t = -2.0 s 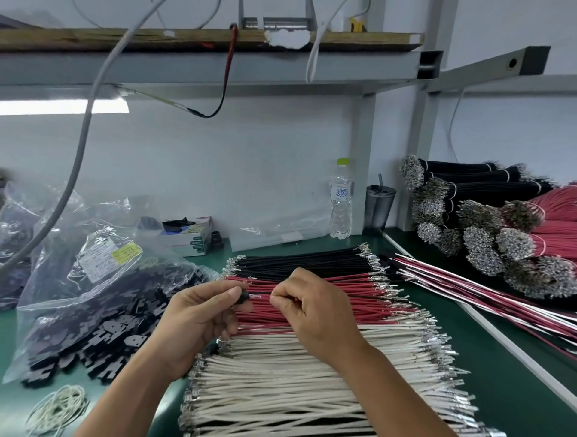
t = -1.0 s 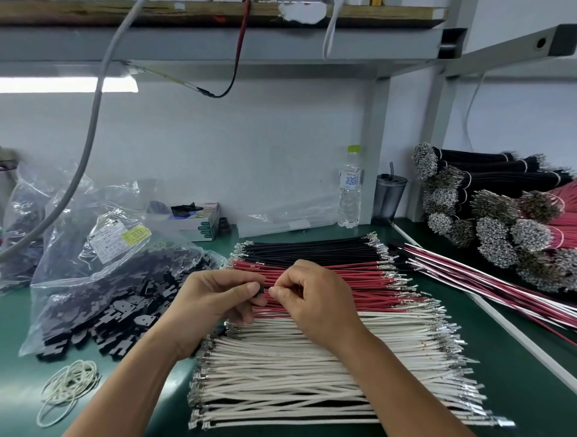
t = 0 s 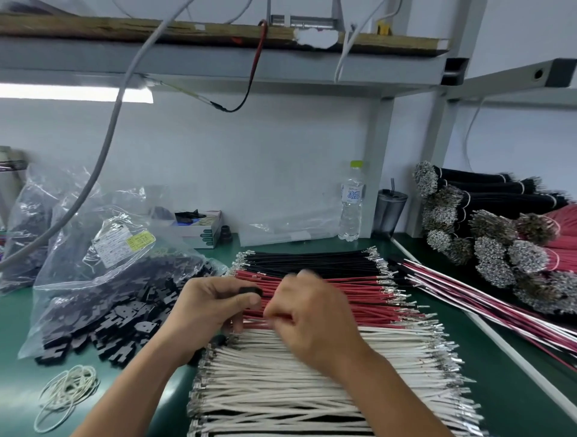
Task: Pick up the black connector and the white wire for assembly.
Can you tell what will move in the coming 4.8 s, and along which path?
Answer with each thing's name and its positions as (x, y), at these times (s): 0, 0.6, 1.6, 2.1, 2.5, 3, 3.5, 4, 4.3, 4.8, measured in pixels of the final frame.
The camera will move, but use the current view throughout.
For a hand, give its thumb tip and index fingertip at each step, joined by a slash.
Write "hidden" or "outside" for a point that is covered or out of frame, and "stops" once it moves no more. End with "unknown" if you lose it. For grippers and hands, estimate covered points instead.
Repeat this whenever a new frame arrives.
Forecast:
black connector: (251, 292) (243, 283) (247, 286) (249, 286) (248, 289) (250, 294) (238, 236) (396, 267) hidden hidden
red wire: (374, 308) (371, 303) (377, 306) (379, 306) (376, 307) (368, 313) (420, 290) (456, 292) hidden hidden
white wire: hidden (368, 323) (374, 318) (374, 315) (369, 310) (359, 316) (321, 255) (460, 289) hidden hidden
black connector: hidden hidden hidden hidden hidden hidden hidden (180, 296) (190, 287) (204, 273)
left hand: (257, 298)/(260, 289) (247, 291)/(250, 279) (251, 296)/(254, 284) (255, 296)/(255, 284) (255, 302)/(259, 292) (258, 304)/(264, 295) (220, 267)/(232, 253) (199, 297)/(204, 291) (209, 304)/(212, 303) (202, 277)/(204, 265)
right hand: (261, 316)/(264, 313) (282, 296)/(273, 298) (285, 289)/(281, 293) (285, 283)/(284, 288) (280, 286)/(280, 292) (270, 291)/(272, 295) (319, 249)/(318, 251) (482, 290)/(474, 295) (392, 261)/(385, 258) (279, 268)/(272, 270)

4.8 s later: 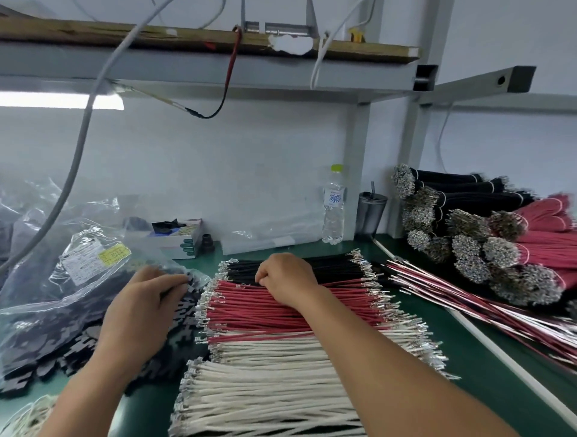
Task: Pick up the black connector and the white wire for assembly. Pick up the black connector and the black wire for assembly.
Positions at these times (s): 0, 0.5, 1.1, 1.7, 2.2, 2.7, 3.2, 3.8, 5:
black connector: (185, 286) (190, 289) (186, 290) (194, 287) (192, 283) (213, 287) (228, 296) (231, 303) (234, 301)
black wire: hidden hidden hidden (304, 267) (315, 259) (299, 177) (260, 291) (253, 302) (340, 316)
left hand: (183, 290)/(185, 278) (206, 288)/(210, 273) (205, 284)/(206, 264) (215, 286)/(208, 281) (209, 290)/(204, 277) (220, 297)/(219, 280) (235, 306)/(233, 289) (237, 314)/(238, 297) (243, 310)/(242, 292)
right hand: (263, 276)/(257, 278) (268, 272)/(264, 264) (271, 266)/(263, 265) (258, 271)/(256, 259) (269, 245)/(257, 243) (305, 186)/(301, 168) (262, 287)/(262, 289) (256, 298)/(252, 293) (255, 292)/(259, 296)

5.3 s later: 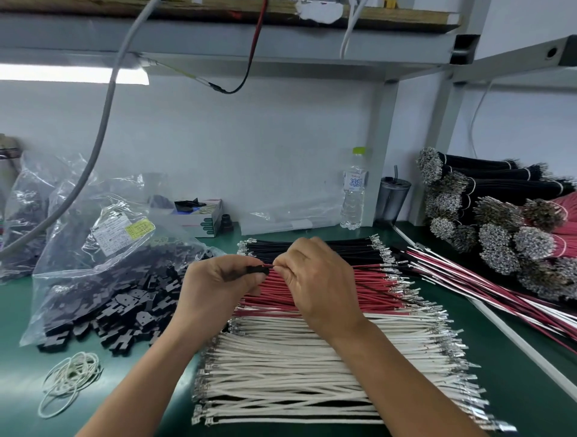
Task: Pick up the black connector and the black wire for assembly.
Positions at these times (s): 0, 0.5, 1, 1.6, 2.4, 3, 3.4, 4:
black connector: (256, 269) (236, 262) (229, 253) (250, 266) (253, 277) (255, 279) (253, 277) (257, 286)
black wire: (365, 285) (338, 271) (349, 268) (366, 273) (367, 271) stops
red wire: hidden (341, 309) (361, 293) (278, 272) (280, 279) (278, 280) (280, 276) (276, 285)
left hand: (260, 278)/(261, 264) (243, 268)/(240, 259) (230, 256)/(228, 242) (243, 270)/(253, 265) (246, 280)/(257, 275) (247, 281)/(258, 275) (251, 277)/(257, 270) (254, 287)/(260, 279)
right hand: (277, 260)/(281, 263) (253, 301)/(248, 303) (285, 272)/(267, 273) (285, 267)/(284, 275) (283, 274)/(292, 286) (279, 275)/(293, 289) (283, 272)/(294, 287) (277, 277)/(294, 292)

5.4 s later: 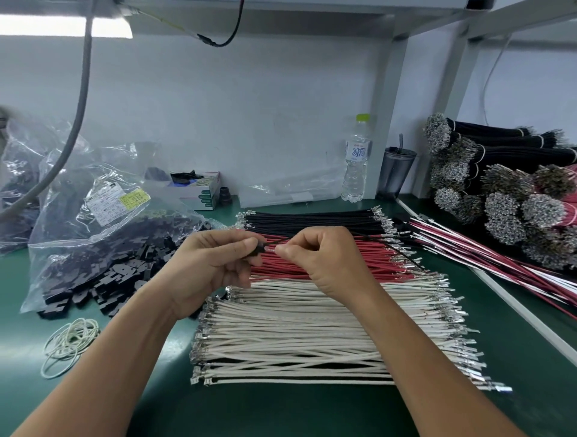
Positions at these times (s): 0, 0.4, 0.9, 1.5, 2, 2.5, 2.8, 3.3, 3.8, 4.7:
black connector: (258, 248) (251, 237) (256, 243) (254, 245) (258, 247) (255, 244) (253, 247) (251, 247) stops
red wire: (274, 249) (279, 244) (282, 247) (277, 249) (276, 250) (273, 248) (350, 260) (343, 262) (284, 246) (282, 245)
white wire: hidden hidden hidden hidden hidden hidden hidden (347, 308) (384, 264) (381, 263)
left hand: (254, 247)/(265, 246) (247, 233)/(262, 230) (260, 250)/(264, 238) (259, 256)/(263, 241) (265, 257)/(269, 244) (267, 252)/(269, 238) (262, 257)/(262, 245) (261, 257)/(261, 245) (257, 255)/(259, 241) (255, 255)/(259, 243)
right hand: (275, 247)/(285, 258) (282, 247)/(280, 246) (286, 245)/(286, 253) (282, 251)/(280, 256) (279, 249)/(279, 251) (275, 244)/(280, 248) (239, 315)/(245, 299) (242, 299)/(241, 303) (288, 245)/(289, 254) (297, 242)/(295, 253)

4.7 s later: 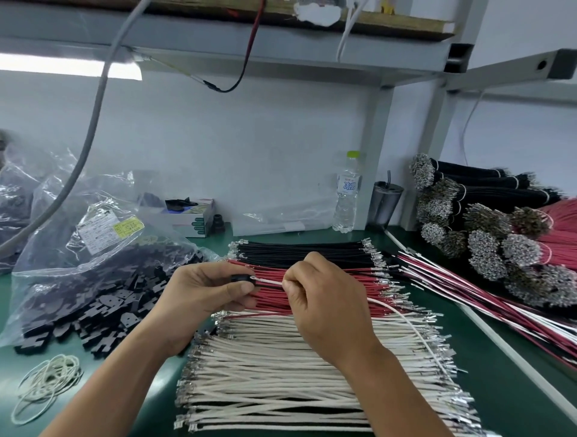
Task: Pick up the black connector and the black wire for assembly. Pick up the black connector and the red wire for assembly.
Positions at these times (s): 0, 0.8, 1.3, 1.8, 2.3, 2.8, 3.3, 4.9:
black connector: (242, 279) (241, 287) (237, 289) (241, 291) (243, 288) (277, 154) hidden hidden
red wire: (275, 279) (270, 290) (269, 294) (268, 296) (268, 292) (337, 190) (534, 269) hidden
white wire: (371, 301) (369, 306) (367, 306) (362, 312) (363, 310) (340, 190) (536, 266) hidden
left hand: (248, 289)/(253, 276) (252, 299)/(257, 286) (256, 299)/(260, 284) (261, 301)/(261, 287) (262, 299)/(264, 284) (221, 256)/(226, 234) (195, 299)/(189, 304) unknown
right hand: (290, 278)/(288, 288) (277, 284)/(285, 291) (278, 287)/(283, 296) (273, 291)/(278, 298) (271, 285)/(277, 292) (343, 192)/(334, 198) (460, 243)/(451, 243) unknown

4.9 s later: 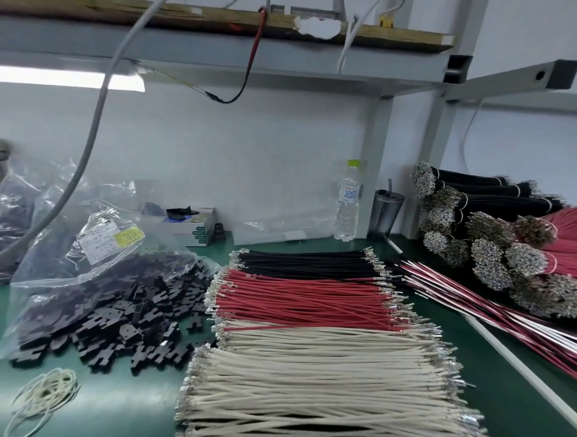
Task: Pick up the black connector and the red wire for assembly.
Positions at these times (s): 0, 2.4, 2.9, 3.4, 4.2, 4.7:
black connector: hidden hidden hidden (176, 261) (222, 267) (231, 280)
black wire: hidden hidden (341, 262) (364, 218) (282, 272) (280, 284)

